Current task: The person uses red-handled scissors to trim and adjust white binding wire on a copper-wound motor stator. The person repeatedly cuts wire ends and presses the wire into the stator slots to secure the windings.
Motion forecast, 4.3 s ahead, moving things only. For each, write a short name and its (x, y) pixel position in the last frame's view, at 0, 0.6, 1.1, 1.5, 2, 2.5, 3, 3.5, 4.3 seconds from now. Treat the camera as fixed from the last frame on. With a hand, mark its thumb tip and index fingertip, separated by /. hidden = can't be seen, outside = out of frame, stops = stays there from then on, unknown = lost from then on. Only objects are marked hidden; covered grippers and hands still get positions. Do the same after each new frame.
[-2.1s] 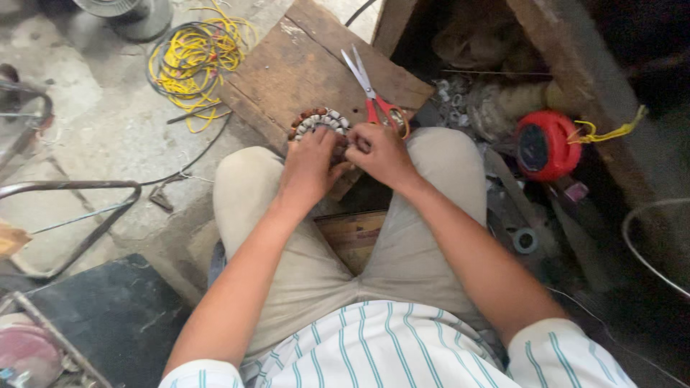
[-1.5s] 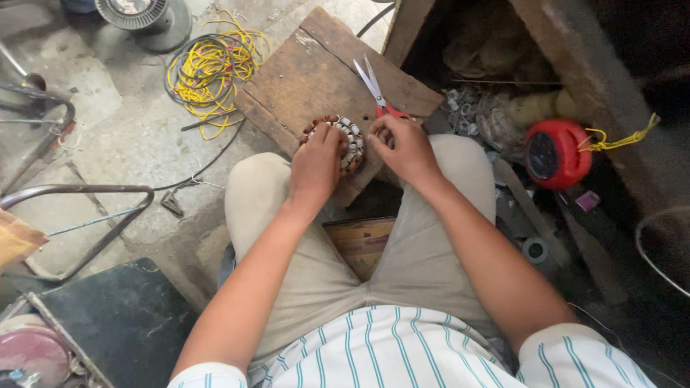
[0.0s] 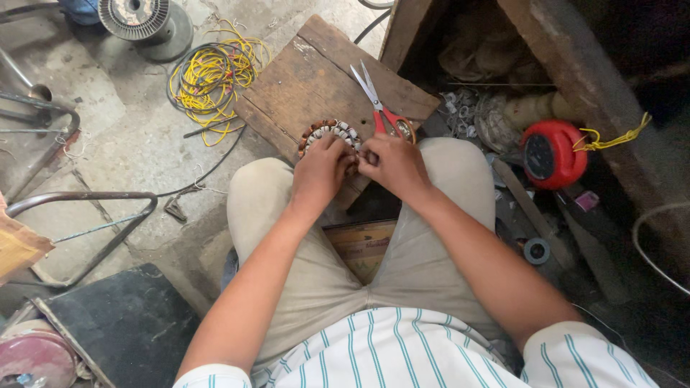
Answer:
copper-wound motor stator: (330, 149) (329, 147) (323, 147) (330, 145) (333, 143) (333, 146) (330, 148) (339, 165) (359, 200)
left hand: (351, 160)/(347, 153) (350, 161)/(347, 154) (352, 165)/(352, 155) (350, 150)/(342, 155) (355, 155)/(351, 141) (345, 148)/(340, 145) (353, 164)/(343, 135) (361, 162)/(354, 147) (266, 224)/(253, 225)
right hand: (363, 161)/(366, 155) (363, 161)/(367, 155) (367, 125)/(366, 128) (364, 153)/(368, 145) (361, 144)/(361, 151) (370, 151)/(374, 143) (364, 157)/(360, 129) (376, 150)/(379, 143) (507, 239)/(541, 212)

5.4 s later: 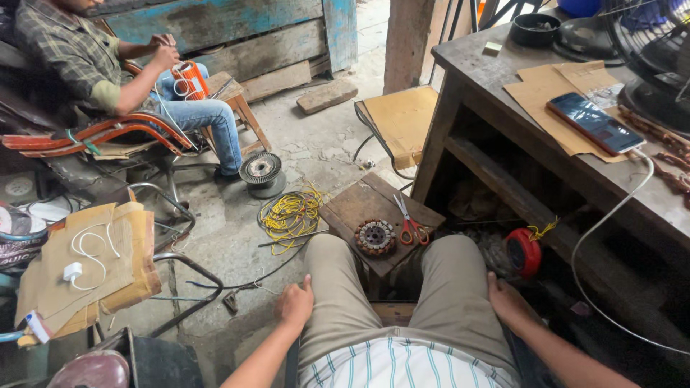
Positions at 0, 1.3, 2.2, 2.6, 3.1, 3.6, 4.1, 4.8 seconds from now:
copper-wound motor stator: (374, 237) (374, 237) (374, 237) (374, 237) (374, 237) (374, 237) (374, 237) (352, 206)
left hand: (308, 277)/(297, 293) (302, 282)/(287, 290) (308, 264)/(289, 266) (304, 256)/(281, 249) (356, 279)/(354, 244) (357, 283)/(359, 257) (354, 244)/(344, 241) (365, 233)/(367, 217)
right hand: (489, 270)/(493, 287) (510, 275)/(507, 283) (478, 256)/(488, 257) (464, 248)/(478, 249) (425, 264)/(430, 227) (416, 231)/(428, 202) (408, 225)/(417, 206) (386, 219)/(379, 212)

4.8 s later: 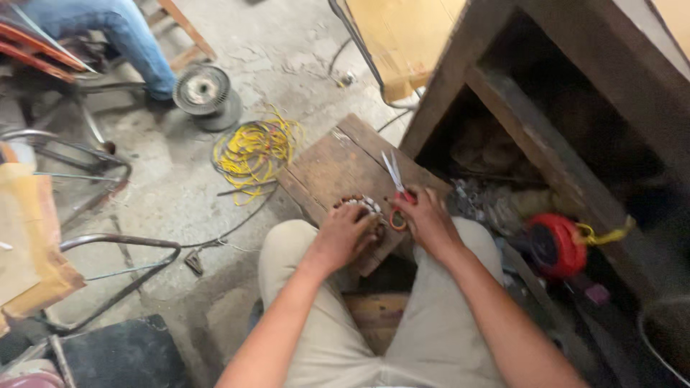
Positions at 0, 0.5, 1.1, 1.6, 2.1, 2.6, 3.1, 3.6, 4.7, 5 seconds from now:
red-handled scissors: (401, 191) (410, 194) (418, 207) (426, 211) (426, 200) (448, 181) (419, 185) (412, 190) (405, 189) (402, 191)
copper-wound motor stator: (358, 219) (345, 238) (343, 239) (351, 241) (348, 237) (350, 236) (349, 225) stops
left hand: (374, 242)/(378, 219) (374, 235)/(377, 229) (381, 234)/(374, 223) (388, 240)/(381, 229) (388, 232)/(376, 233) (342, 195)/(349, 215) (353, 195)/(358, 191) (355, 198)/(353, 194) (353, 197)/(346, 183) (353, 197)/(346, 184)
right hand: (403, 215)/(394, 203) (410, 226)/(410, 200) (407, 231)/(419, 189) (420, 213)/(415, 197) (429, 210)/(421, 198) (431, 185)/(428, 185) (406, 189)/(399, 185) (391, 204)/(393, 195) (389, 209)/(387, 202) (388, 211)/(386, 205)

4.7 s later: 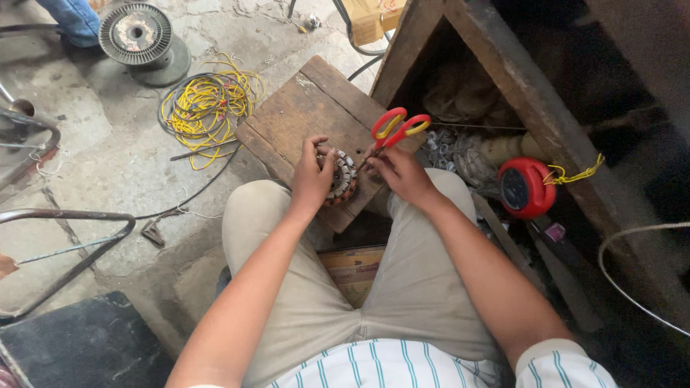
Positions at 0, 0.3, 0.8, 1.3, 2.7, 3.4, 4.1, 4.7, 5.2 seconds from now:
red-handled scissors: (385, 141) (382, 143) (381, 144) (377, 148) (373, 159) (382, 136) (380, 137) (376, 136) (372, 131)
left hand: (333, 152)/(324, 138) (333, 152)/(324, 139) (333, 152)/(323, 140) (332, 153)/(324, 142) (334, 155)/(325, 142) (337, 156)/(329, 143) (337, 160)/(331, 146) (338, 160)/(337, 156) (339, 164)/(338, 158)
right hand: (371, 162)/(368, 155) (369, 164)/(367, 158) (370, 164)/(367, 156) (366, 168)/(364, 157) (366, 172)/(362, 162) (370, 156)/(366, 152) (368, 157)/(364, 152) (366, 156)/(362, 153) (362, 150)/(360, 155)

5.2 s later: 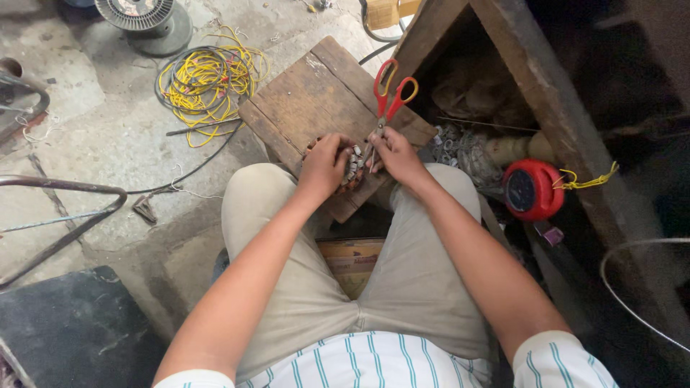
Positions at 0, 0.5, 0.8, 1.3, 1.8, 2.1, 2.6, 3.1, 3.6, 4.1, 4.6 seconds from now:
red-handled scissors: (384, 117) (397, 126) (396, 129) (396, 119) (395, 120) (392, 121) (391, 123) (383, 125) stops

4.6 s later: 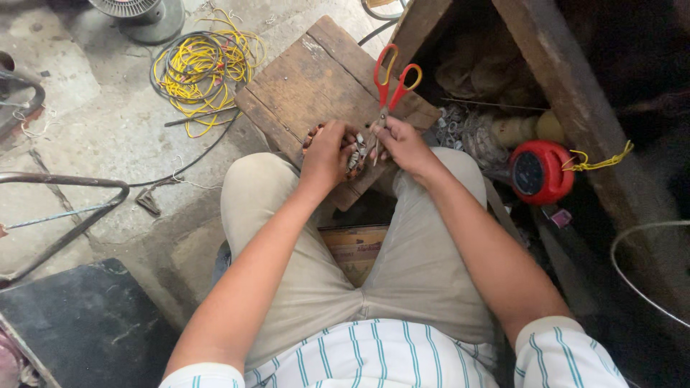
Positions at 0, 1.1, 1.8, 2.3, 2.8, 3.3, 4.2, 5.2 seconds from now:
red-handled scissors: (385, 111) (376, 111) (372, 112) (347, 124) (410, 103) (378, 117) (379, 111) (379, 111)
left hand: (351, 149)/(352, 134) (351, 149)/(352, 133) (357, 167)/(356, 126) (350, 164)/(348, 120) (361, 174)/(364, 137) (362, 158)/(356, 154) (344, 118)/(335, 120) (365, 149)/(354, 150)
right hand: (374, 129)/(369, 134) (367, 128)/(365, 133) (366, 133)/(376, 140) (354, 147)/(359, 139) (400, 116)/(396, 119) (383, 141)/(390, 124) (367, 156)/(372, 147) (373, 138)/(377, 131)

